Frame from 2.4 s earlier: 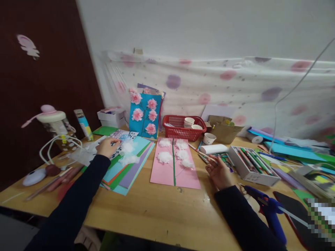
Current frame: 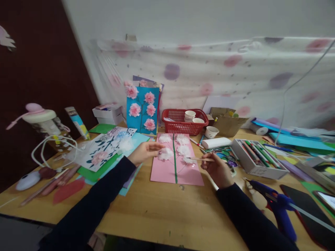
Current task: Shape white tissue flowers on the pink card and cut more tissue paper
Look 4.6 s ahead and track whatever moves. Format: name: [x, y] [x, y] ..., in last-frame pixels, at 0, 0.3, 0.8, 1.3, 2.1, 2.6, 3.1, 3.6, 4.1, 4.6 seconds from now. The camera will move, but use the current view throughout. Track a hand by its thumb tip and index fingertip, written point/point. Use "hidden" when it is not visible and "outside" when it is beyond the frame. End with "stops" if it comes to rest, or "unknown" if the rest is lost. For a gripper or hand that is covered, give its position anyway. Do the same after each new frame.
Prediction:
wooden pencil: [202, 160] [203, 164] [198, 166] [201, 165] [199, 167] [206, 163] [208, 161] [213, 166] [206, 164] [205, 163]
small white tissue piece: [163, 151] [185, 161] [184, 168] [183, 168] [184, 169] [184, 162] [192, 162] [197, 164] [195, 164] [195, 163]
left hand: [161, 154]/[162, 148] [185, 164]/[184, 156] [184, 168]/[184, 160] [186, 171]/[182, 160] [185, 170]/[183, 158] [184, 163]/[181, 151] [191, 163]/[195, 153] stops
right hand: [211, 152]/[206, 157] [209, 154]/[200, 163] [206, 153]/[198, 166] [210, 152]/[204, 164] [208, 153]/[202, 165] [220, 151]/[210, 162] [217, 152]/[206, 161] [221, 156]/[209, 165] [212, 155]/[203, 164] [210, 155]/[203, 164]

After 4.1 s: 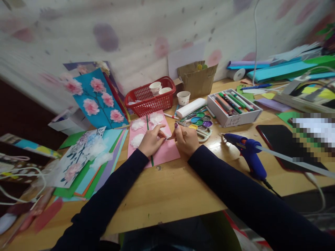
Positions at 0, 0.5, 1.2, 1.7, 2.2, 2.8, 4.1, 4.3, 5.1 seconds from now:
wooden pencil: [174, 137] [173, 136] [178, 131] [177, 134] [177, 134] [176, 136] [174, 136] [173, 140] [172, 143]
small white tissue piece: hidden hidden hidden hidden hidden [89, 145] [146, 143] [158, 148] [159, 153]
left hand: [163, 139]/[167, 127] [162, 139]/[167, 128] [94, 131]/[101, 127] [85, 157]/[87, 154] [95, 146]/[93, 147] [90, 145]/[89, 145] [142, 146]/[142, 136] [156, 150]/[157, 141] [161, 156]/[161, 144]
right hand: [176, 126]/[173, 137] [174, 126]/[173, 138] [189, 118]/[181, 131] [185, 121]/[179, 133] [182, 122]/[177, 134] [179, 124]/[176, 136] [182, 121]/[178, 133] [177, 124]/[175, 139] [175, 126]/[174, 140]

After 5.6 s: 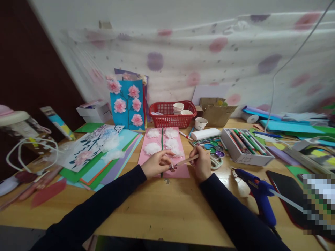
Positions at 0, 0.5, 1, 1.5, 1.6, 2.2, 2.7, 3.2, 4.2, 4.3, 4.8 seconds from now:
wooden pencil: [189, 160] [188, 159] [189, 155] [187, 153] [187, 153] [186, 155] [184, 155] [192, 153] [196, 152] stops
small white tissue piece: [173, 167] [172, 165] [171, 159] [172, 155] [172, 154] [173, 156] [173, 156] hidden hidden hidden hidden
left hand: [175, 170]/[174, 157] [173, 168]/[171, 152] [169, 160]/[167, 148] [168, 153]/[168, 140] [168, 153]/[171, 141] [170, 153]/[178, 141] [170, 153]/[178, 142] [166, 148]/[175, 144] [84, 123]/[87, 132] [76, 122]/[80, 134] [107, 145]/[104, 144]
right hand: [197, 145]/[192, 157] [196, 146]/[191, 157] [200, 143]/[193, 154] [192, 144]/[186, 153] [192, 144]/[186, 153] [190, 146]/[184, 156] [187, 146]/[183, 156] [200, 142]/[193, 152] [200, 144]/[198, 149] stops

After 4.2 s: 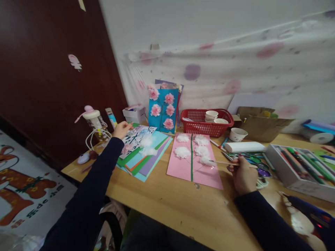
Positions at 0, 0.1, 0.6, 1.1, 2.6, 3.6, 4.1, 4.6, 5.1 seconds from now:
wooden pencil: [232, 164] [233, 164] [232, 165] [233, 164] [224, 168] [224, 164] [224, 164] [225, 163] [221, 165]
small white tissue piece: hidden hidden [144, 143] [158, 135] [202, 167] [197, 162] [204, 162] [207, 162] [207, 164]
left hand: [132, 123]/[133, 129] [127, 121]/[128, 130] [144, 142]/[142, 141] [159, 136]/[155, 134] [201, 168]/[201, 159] [197, 164]/[196, 153] [199, 161]/[205, 148] [200, 160]/[211, 148] [203, 160]/[212, 149]
right hand: [238, 156]/[236, 162] [237, 156]/[236, 162] [236, 156]/[234, 162] [237, 155]/[235, 162] [235, 158]/[232, 166] [237, 155]/[231, 163] [233, 153]/[225, 163] [235, 153]/[226, 163] [226, 157]/[219, 166]

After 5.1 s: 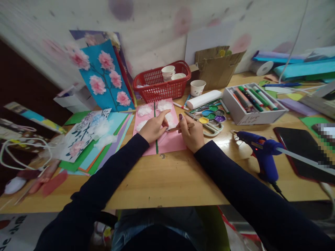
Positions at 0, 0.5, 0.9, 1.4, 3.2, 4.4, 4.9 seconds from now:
wooden pencil: [178, 127] [177, 128] [176, 128] [186, 122] hidden [196, 130] [189, 124]
left hand: [165, 128]/[172, 112] [162, 128]/[171, 117] [158, 129]/[169, 117] [161, 129]/[168, 120] [110, 156]/[106, 165] unknown
right hand: [181, 117]/[178, 129] [180, 118]/[179, 130] [178, 120]/[178, 130] [196, 106]/[189, 121] unknown

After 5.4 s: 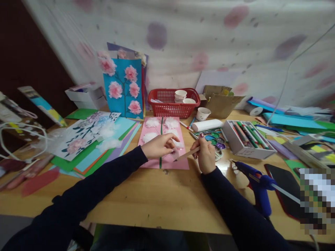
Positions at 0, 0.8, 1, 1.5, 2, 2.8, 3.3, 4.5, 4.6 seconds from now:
wooden pencil: [191, 153] [190, 153] [190, 152] [193, 151] [194, 149] [190, 144] [189, 147] [184, 148] [184, 147]
left hand: [173, 152]/[180, 143] [178, 153]/[183, 148] [176, 158]/[182, 147] [174, 157]/[181, 144] [173, 150]/[177, 140] [175, 147]/[179, 137] [173, 145]/[179, 137] [173, 150]/[176, 137] [173, 155]/[176, 137]
right hand: [202, 134]/[193, 150] [203, 135]/[193, 151] [205, 134]/[194, 149] [209, 133]/[198, 148] [212, 133]/[199, 146] [200, 134]/[191, 144] [198, 137]/[189, 146] [189, 140]/[184, 148] [188, 139]/[184, 148]

